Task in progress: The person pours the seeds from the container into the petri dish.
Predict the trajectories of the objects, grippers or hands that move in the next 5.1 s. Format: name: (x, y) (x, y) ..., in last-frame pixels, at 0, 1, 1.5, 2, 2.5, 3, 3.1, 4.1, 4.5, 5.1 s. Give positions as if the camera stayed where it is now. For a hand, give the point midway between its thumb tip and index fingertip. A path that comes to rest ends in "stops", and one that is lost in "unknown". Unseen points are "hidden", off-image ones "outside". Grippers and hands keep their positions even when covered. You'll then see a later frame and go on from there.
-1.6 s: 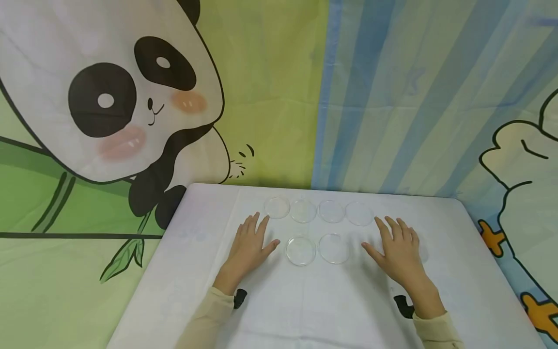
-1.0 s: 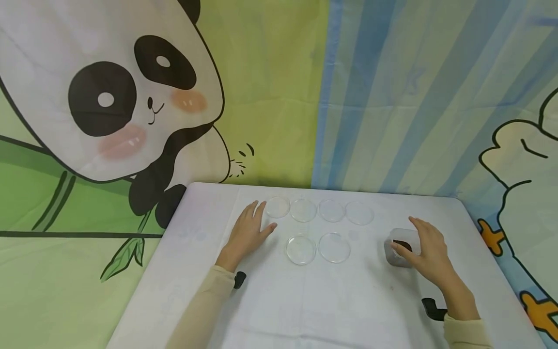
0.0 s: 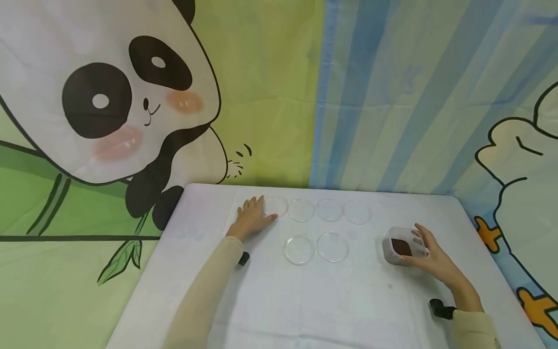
clear plastic seed container: (404, 245) (399, 240) (372, 221) (344, 205) (320, 197) (308, 195) (307, 195) (294, 196) stops
right hand: (410, 240) (405, 237) (376, 219) (344, 203) (320, 195) (309, 193) (307, 192) (294, 193) (290, 194) (287, 193)

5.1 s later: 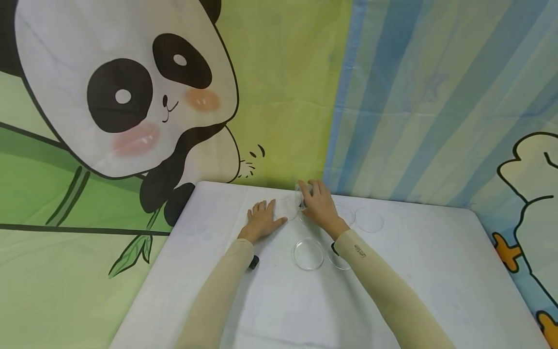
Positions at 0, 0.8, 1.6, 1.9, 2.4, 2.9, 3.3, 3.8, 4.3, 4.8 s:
right hand: (299, 196) (298, 195) (297, 195) (297, 195) (297, 194) (296, 194) (295, 195) (295, 194) (298, 192) (312, 192)

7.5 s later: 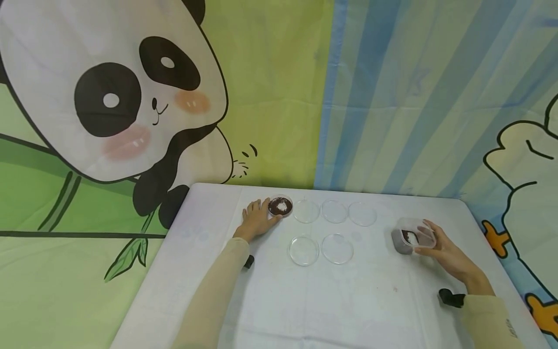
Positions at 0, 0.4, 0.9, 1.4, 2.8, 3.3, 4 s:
right hand: (421, 234) (425, 231) (402, 221) (351, 210) (308, 211) stops

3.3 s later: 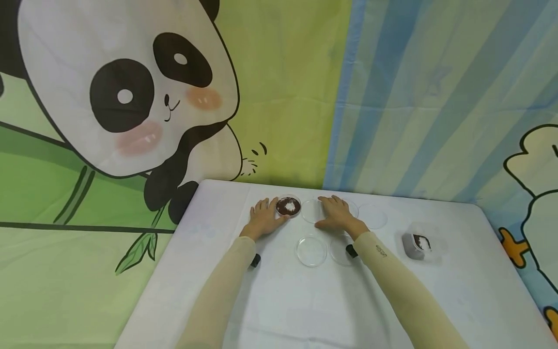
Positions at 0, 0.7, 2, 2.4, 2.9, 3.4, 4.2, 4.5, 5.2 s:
clear petri dish lid: (315, 211) (314, 210) (309, 200) (305, 198) (297, 196) (289, 201) (286, 203) stops
right hand: (315, 212) (314, 209) (305, 198) (301, 195) (294, 192) (286, 192) (278, 197) (277, 199) (284, 200)

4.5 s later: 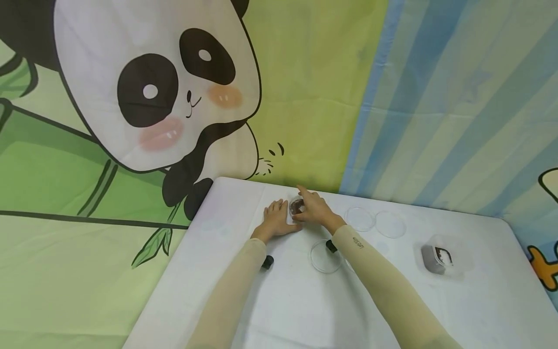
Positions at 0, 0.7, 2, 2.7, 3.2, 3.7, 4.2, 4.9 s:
clear plastic seed container: (443, 256) (443, 256) (443, 256) (443, 256) (446, 255) (445, 255) (446, 255) (434, 242)
left hand: (292, 214) (290, 214) (321, 249) (351, 220) (354, 217) stops
right hand: (292, 201) (300, 203) (373, 246) (428, 250) (451, 255) (453, 259) (453, 259) (440, 245)

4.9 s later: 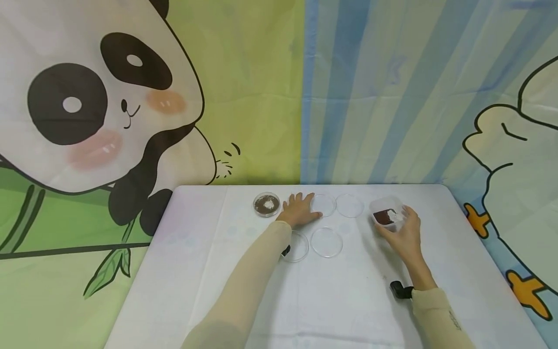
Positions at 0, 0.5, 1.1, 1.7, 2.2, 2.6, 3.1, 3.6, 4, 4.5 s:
clear plastic seed container: (387, 214) (369, 203) (351, 200) (346, 198) (343, 198) (341, 197) stops
right hand: (392, 216) (372, 205) (354, 201) (346, 199) (343, 198) stops

